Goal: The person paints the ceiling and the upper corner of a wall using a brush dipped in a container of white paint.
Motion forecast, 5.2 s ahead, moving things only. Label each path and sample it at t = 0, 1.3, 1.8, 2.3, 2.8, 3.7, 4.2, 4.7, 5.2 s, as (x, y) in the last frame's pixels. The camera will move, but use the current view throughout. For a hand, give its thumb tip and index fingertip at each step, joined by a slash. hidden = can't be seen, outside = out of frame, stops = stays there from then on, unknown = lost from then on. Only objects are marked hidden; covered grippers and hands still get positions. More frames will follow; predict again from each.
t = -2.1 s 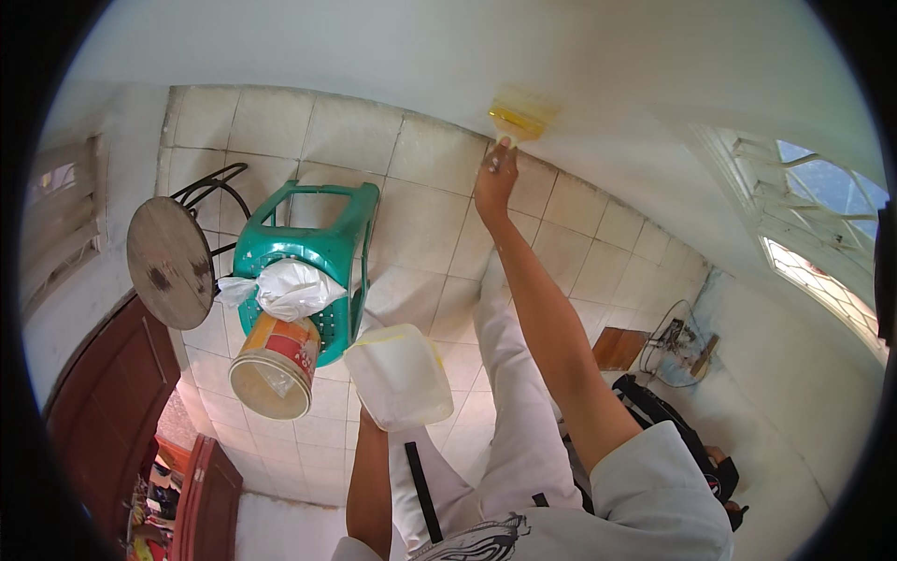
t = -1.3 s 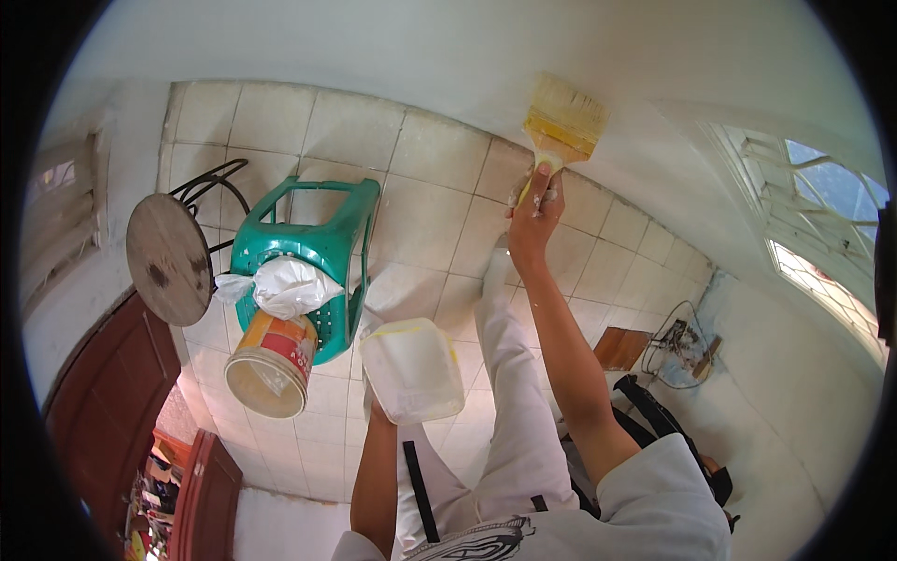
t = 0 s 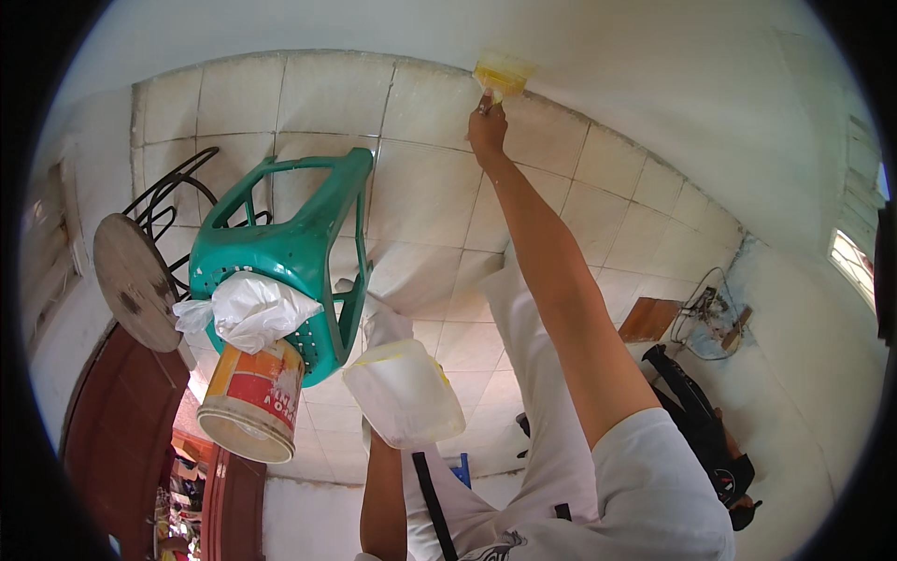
wide yellow paint brush: (498, 84) (507, 80) (505, 78) (511, 75) (524, 68) (586, 59) (491, 84) (550, 74) (489, 84)
rectangular plastic paint container: (404, 394) (406, 385) (398, 384) (406, 383) (405, 377) (396, 393) (409, 372) stops
left hand: (371, 380)/(416, 359) (378, 367)/(422, 349) (369, 367)/(416, 347) (378, 361)/(423, 345) (379, 360)/(426, 343) (357, 368)/(416, 348) (383, 360)/(426, 339) (387, 354)/(435, 334) (383, 356)/(422, 338)
right hand: (487, 92)/(480, 110) (504, 87)/(492, 112) (491, 90)/(486, 105) (505, 85)/(492, 113) (507, 80)/(493, 101) (559, 84)/(533, 115) (492, 85)/(474, 111) (543, 96)/(506, 112) (490, 90)/(481, 111)

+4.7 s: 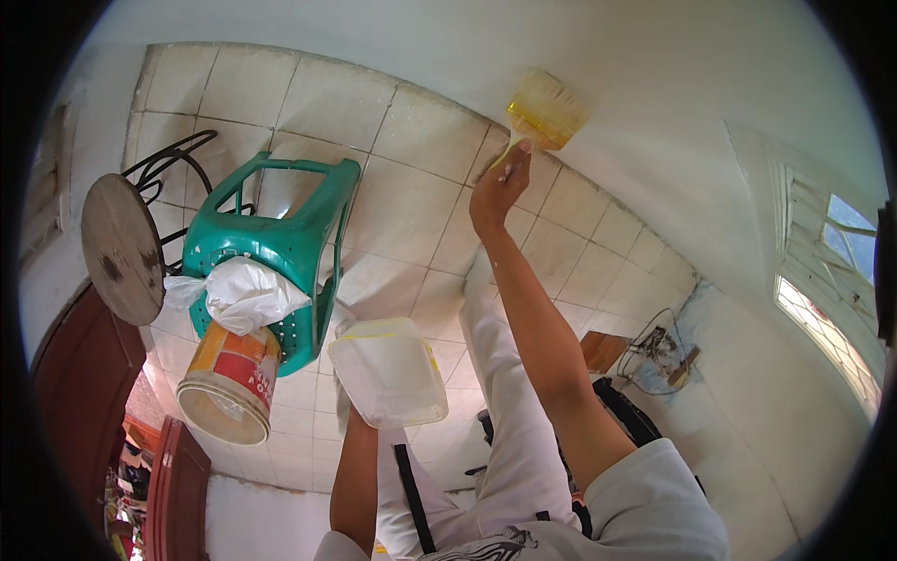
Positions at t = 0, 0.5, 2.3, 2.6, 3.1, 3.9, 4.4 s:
wide yellow paint brush: (537, 125) (478, 120) hidden hidden hidden hidden hidden
rectangular plastic paint container: (388, 372) (382, 371) outside hidden hidden hidden hidden
left hand: (362, 350)/(406, 337) (354, 354)/(391, 341) outside unknown
right hand: (527, 143)/(493, 152) (478, 125)/(466, 143) unknown

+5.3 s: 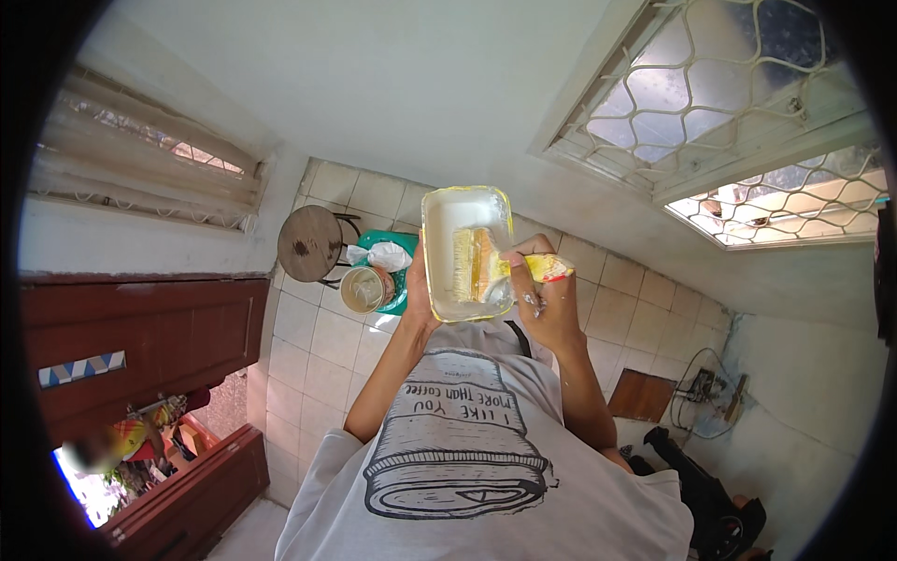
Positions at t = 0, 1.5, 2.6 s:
wide yellow paint brush: (498, 265) (475, 264) (359, 312)
rectangular plastic paint container: (468, 254) (457, 255) (361, 298)
left hand: (421, 235)/(461, 223) (413, 238)/(453, 227) (313, 279)/(357, 270)
right hand: (512, 257)/(511, 264) (492, 253)/(487, 258) (400, 309)/(383, 303)

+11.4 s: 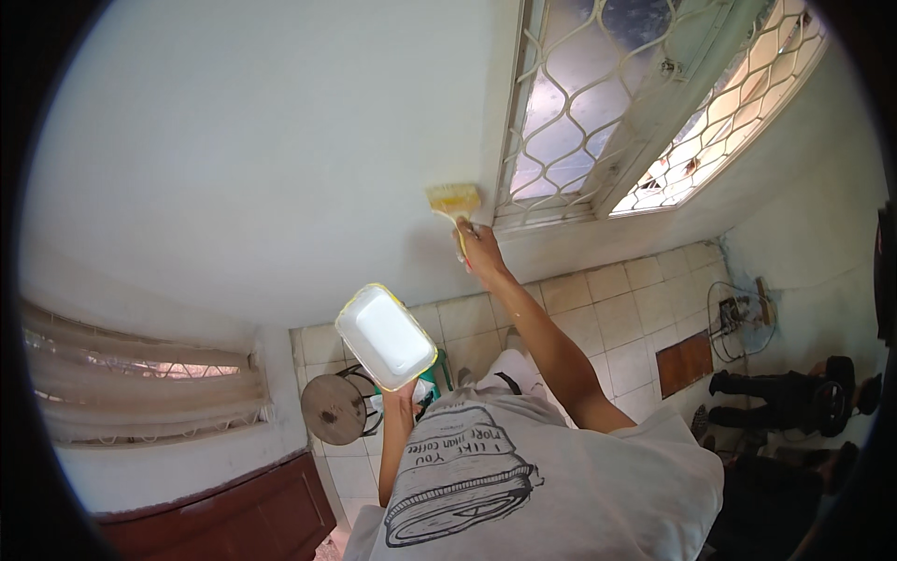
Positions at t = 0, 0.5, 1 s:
wide yellow paint brush: (455, 210) (460, 243) (452, 173)
right hand: (459, 220)/(455, 243) (462, 253)/(460, 268) (456, 198)/(451, 223)

